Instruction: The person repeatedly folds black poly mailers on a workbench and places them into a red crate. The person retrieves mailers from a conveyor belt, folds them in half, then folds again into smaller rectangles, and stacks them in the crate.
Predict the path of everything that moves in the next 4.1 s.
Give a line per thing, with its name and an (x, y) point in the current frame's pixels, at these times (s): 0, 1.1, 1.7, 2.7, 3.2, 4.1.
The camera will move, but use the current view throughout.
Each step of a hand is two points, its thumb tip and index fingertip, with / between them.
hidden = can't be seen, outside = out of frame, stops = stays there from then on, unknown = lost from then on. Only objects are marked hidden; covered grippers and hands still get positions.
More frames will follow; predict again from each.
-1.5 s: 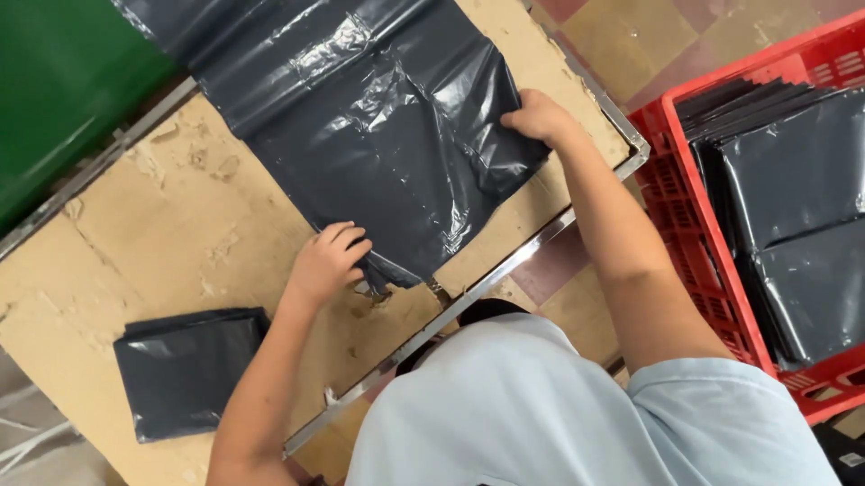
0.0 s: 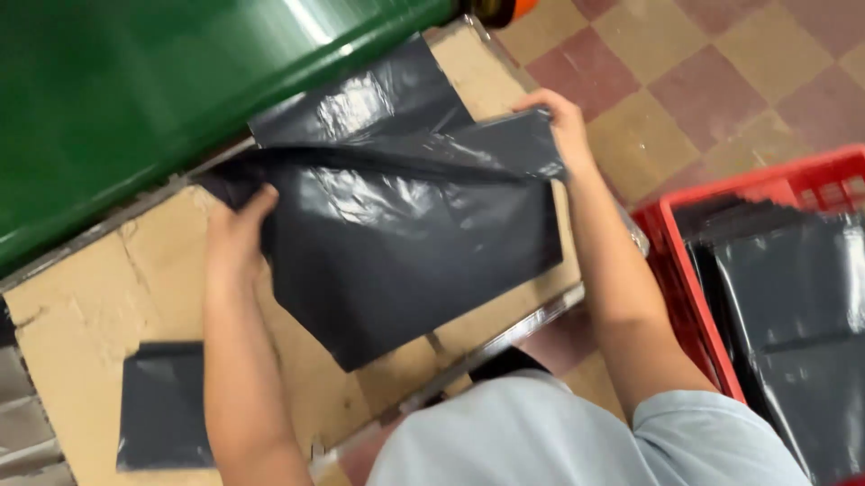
black poly mailer: (406, 216) (388, 171) (388, 197) (385, 195) (390, 205) (421, 247)
left hand: (281, 176)/(264, 172) (270, 169)/(275, 192) (354, 314)/(348, 310) (356, 317)/(347, 344) (340, 228)/(348, 224) (390, 354)/(380, 341)
right hand: (518, 120)/(515, 104) (445, 80)/(464, 62) (525, 236)/(536, 224) (435, 102)/(424, 78) (408, 95)/(403, 89) (433, 310)/(416, 292)

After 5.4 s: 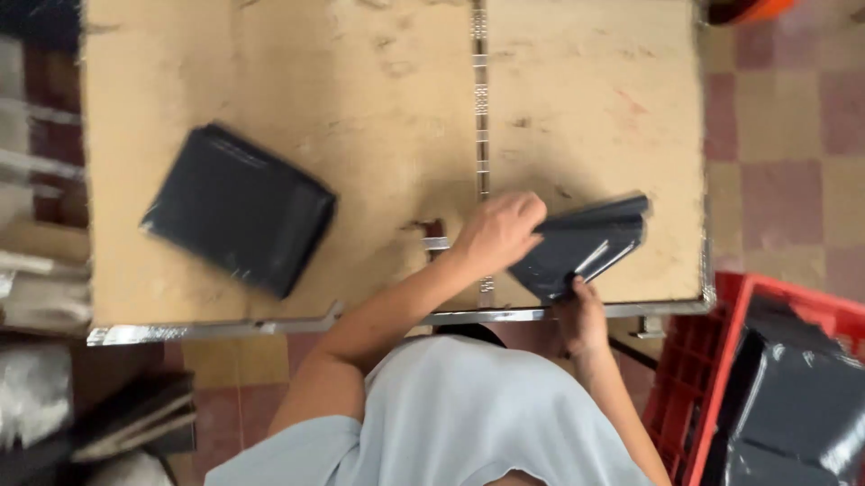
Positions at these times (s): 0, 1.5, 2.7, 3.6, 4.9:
black poly mailer: (578, 247) (431, 282) hidden hidden hidden
stack of folded black mailers: (239, 209) (416, 280) hidden hidden hidden
black poly mailer: hidden hidden outside (223, 210) (212, 259)
left hand: (535, 240)/(535, 221) (383, 311)/(366, 265) outside (211, 340)/(204, 330) (228, 377)/(239, 355)
right hand: (576, 273)/(572, 273) (470, 301)/(495, 265) (556, 7)/(516, 23) (405, 288)/(370, 298) (361, 314)/(352, 318)

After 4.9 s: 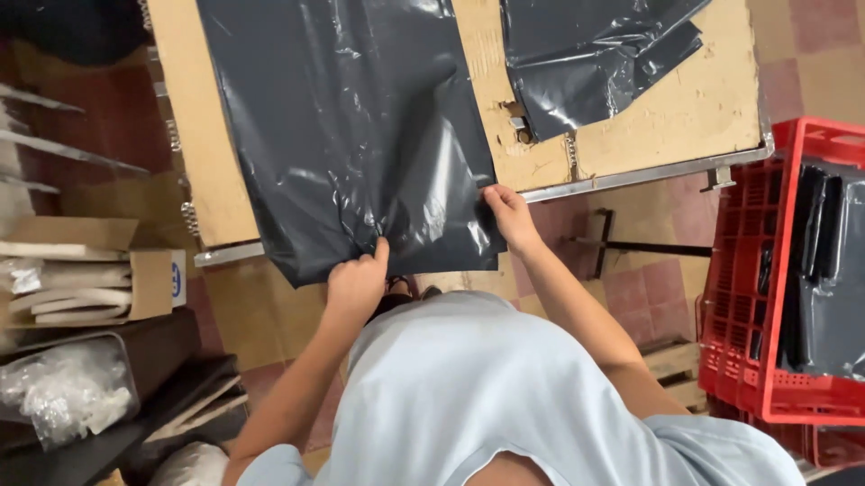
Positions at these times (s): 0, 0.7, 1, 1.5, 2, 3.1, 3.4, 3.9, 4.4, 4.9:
black poly mailer: (358, 135) (366, 161) (368, 180) (341, 105) (336, 1) (328, 5) outside (327, 9) (311, 51) (355, 88)
left hand: (373, 266)/(382, 242) (285, 238)/(265, 250) (280, 268)/(268, 261) (134, 128)/(169, 119) outside (247, 137)/(241, 149) (331, 64)/(318, 10) (332, 21)/(316, 0) outside (253, 16)/outside
right hand: (488, 187)/(478, 194) (478, 208)/(482, 213) (492, 234)/(508, 192) (530, 111)/(526, 94) outside (488, 114)/(486, 112) (346, 83)/(334, 48) outside (422, 41)/(425, 33) (451, 40)/(431, 31)

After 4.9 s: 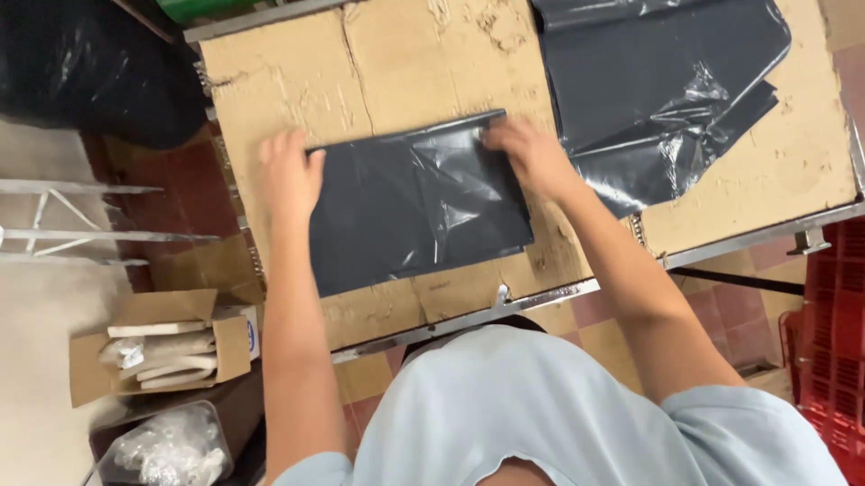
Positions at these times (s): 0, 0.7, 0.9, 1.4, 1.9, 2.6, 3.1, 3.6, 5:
black poly mailer: (416, 203) (415, 173) (418, 171) (408, 193) (395, 202) (403, 205) stops
black poly mailer: (662, 94) (662, 94) (662, 94) (662, 94) (662, 94) (742, 115) (771, 168) (605, 89) (642, 136)
left hand: (321, 154)/(305, 135) (376, 259)/(341, 242) (374, 278)/(371, 271) (337, 165)/(362, 170) (537, 203)/(513, 142) (683, 246)/(720, 225) (737, 266)/(738, 240) (530, 49)/(515, 56) (601, 154)/(584, 137)
right hand: (509, 152)/(488, 147) (435, 171)/(425, 129) (427, 289)/(401, 233) (485, 231)/(471, 241) (793, 76)/(811, 54) outside outside (728, 22)/(732, 13) (760, 168)/(745, 154)

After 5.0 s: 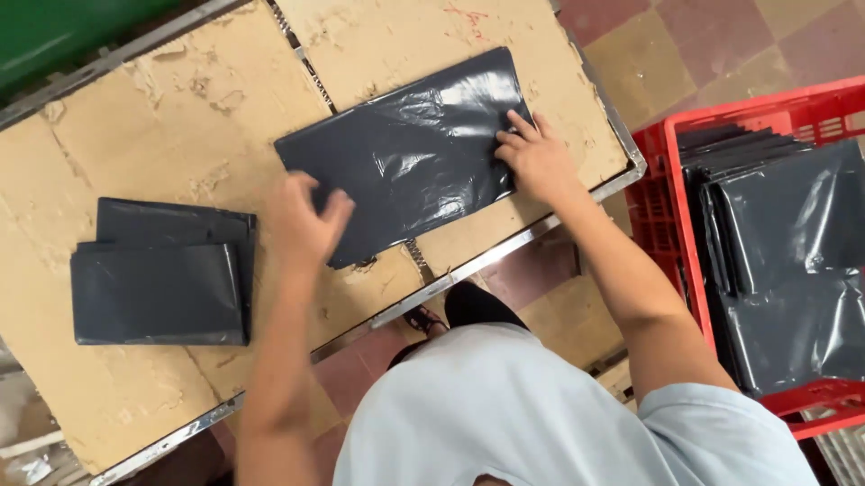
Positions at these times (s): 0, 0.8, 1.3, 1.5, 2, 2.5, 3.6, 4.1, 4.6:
black poly mailer: (158, 294) (158, 294) (158, 294) (158, 294) (190, 281) hidden hidden hidden hidden
black poly mailer: (409, 155) (458, 156) (465, 154) (462, 179) (263, 240) (33, 302) (544, 205) outside (842, 328)
left hand: (341, 194)/(314, 183) (375, 117)/(391, 153) (406, 148)/(384, 142) (434, 182)/(422, 173) (103, 278)/(98, 269) (15, 301)/(48, 285) (453, 193)/(431, 167) (767, 259)/(748, 249) (747, 335)/(766, 325)
right hand: (517, 165)/(499, 154) (503, 197)/(494, 204) (509, 185)/(523, 177) (492, 154)/(481, 107) (362, 191)/(379, 196) (98, 235)/(88, 234) (596, 217)/(606, 210) outside (839, 328)/outside

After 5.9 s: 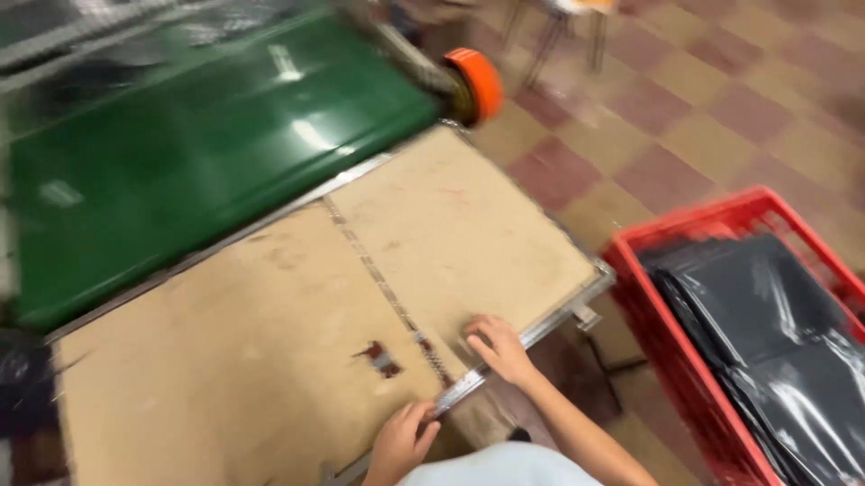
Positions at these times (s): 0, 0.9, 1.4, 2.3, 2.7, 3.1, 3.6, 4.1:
black poly mailer: hidden hidden (91, 129) (191, 337) (177, 363) stops
black poly mailer: hidden hidden (263, 67) (354, 226) (378, 345) (416, 363) (379, 240) (377, 241)
left hand: (435, 425)/(434, 410) (219, 332)/(219, 330) (159, 277)/(174, 280) outside (390, 424)/(388, 406) outside/(482, 482) (287, 191)/(286, 207) (285, 241)/(282, 249)
right hand: (468, 338)/(465, 334) (365, 233)/(361, 233) (354, 184)/(350, 187) (416, 260)/(427, 256) (478, 401)/(483, 376) (556, 444)/(560, 401) (442, 171)/(443, 157) (435, 180)/(439, 181)

